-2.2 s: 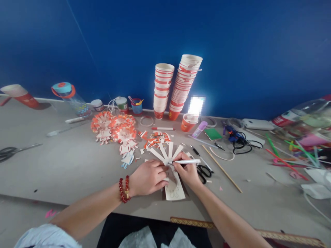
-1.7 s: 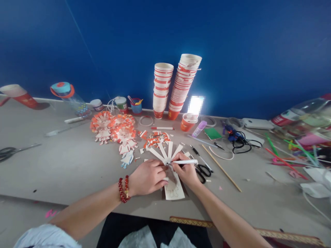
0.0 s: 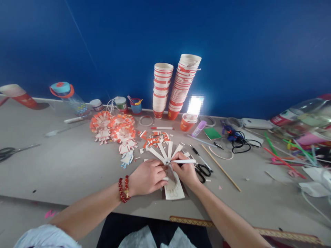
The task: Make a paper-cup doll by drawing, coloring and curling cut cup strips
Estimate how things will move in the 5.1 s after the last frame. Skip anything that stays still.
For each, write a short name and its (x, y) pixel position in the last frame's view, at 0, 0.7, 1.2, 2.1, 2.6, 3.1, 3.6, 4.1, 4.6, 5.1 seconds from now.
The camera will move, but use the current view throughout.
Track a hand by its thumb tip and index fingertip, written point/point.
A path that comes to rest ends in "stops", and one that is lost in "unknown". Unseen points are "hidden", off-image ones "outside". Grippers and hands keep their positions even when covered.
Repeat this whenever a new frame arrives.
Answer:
white acrylic marker: (183, 162) (188, 161) (188, 161) (183, 163) (183, 163) (187, 161) (189, 163) stops

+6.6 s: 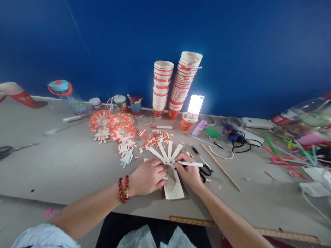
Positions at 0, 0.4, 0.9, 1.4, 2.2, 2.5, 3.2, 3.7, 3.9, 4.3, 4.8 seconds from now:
white acrylic marker: (189, 164) (189, 164) (190, 164) (190, 163) (191, 164) (196, 168) (193, 167) (197, 174) (192, 177) (192, 184) (201, 154)
left hand: (167, 182)/(164, 179) (168, 182)/(164, 179) (168, 183)/(163, 179) (168, 183)/(163, 180) (167, 183)/(164, 179) (168, 181)/(166, 177) (170, 182)/(168, 177) (169, 177)/(166, 175) (171, 179)/(167, 178) (171, 186)/(166, 184) (162, 165)/(165, 164)
right hand: (178, 162)/(179, 165) (177, 162)/(178, 164) (176, 161)/(177, 163) (177, 161)/(178, 163) (177, 161)/(178, 162) (179, 163)/(181, 164) (180, 165)/(180, 165) (181, 173)/(181, 173) (177, 177)/(178, 177) (175, 185)/(175, 186) (196, 151)/(187, 143)

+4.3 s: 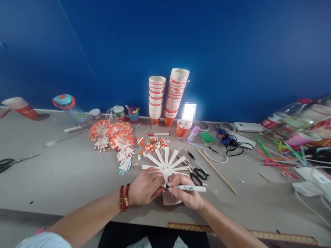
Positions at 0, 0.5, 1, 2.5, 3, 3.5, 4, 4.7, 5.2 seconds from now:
white acrylic marker: (187, 188) (196, 158) (186, 154) stops
thin pen with black grip: (197, 162) (197, 160) (198, 159) (179, 164) stops
left hand: (167, 190)/(163, 188) (158, 170)/(162, 169) (157, 175)/(162, 177) (164, 184)/(163, 184) stops
right hand: (171, 189)/(171, 190) (191, 155)/(182, 148) (196, 156)/(190, 148) (169, 165)/(167, 166) stops

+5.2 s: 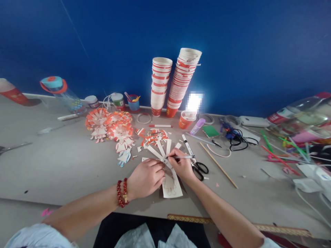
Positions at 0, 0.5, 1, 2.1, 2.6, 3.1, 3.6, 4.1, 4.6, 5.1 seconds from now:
thin pen with black grip: (180, 157) (181, 157) (183, 157) (182, 157) (185, 157) (187, 157) (189, 159) (186, 159) stops
left hand: (165, 177)/(163, 177) (165, 177)/(163, 177) (165, 177)/(163, 177) (165, 177)/(164, 177) (165, 177)/(164, 177) (166, 177)/(170, 170) stops
right hand: (171, 157)/(169, 160) (171, 158)/(170, 160) (173, 157)/(171, 159) (172, 158)/(171, 160) (174, 156)/(173, 159) (175, 158)/(175, 159) stops

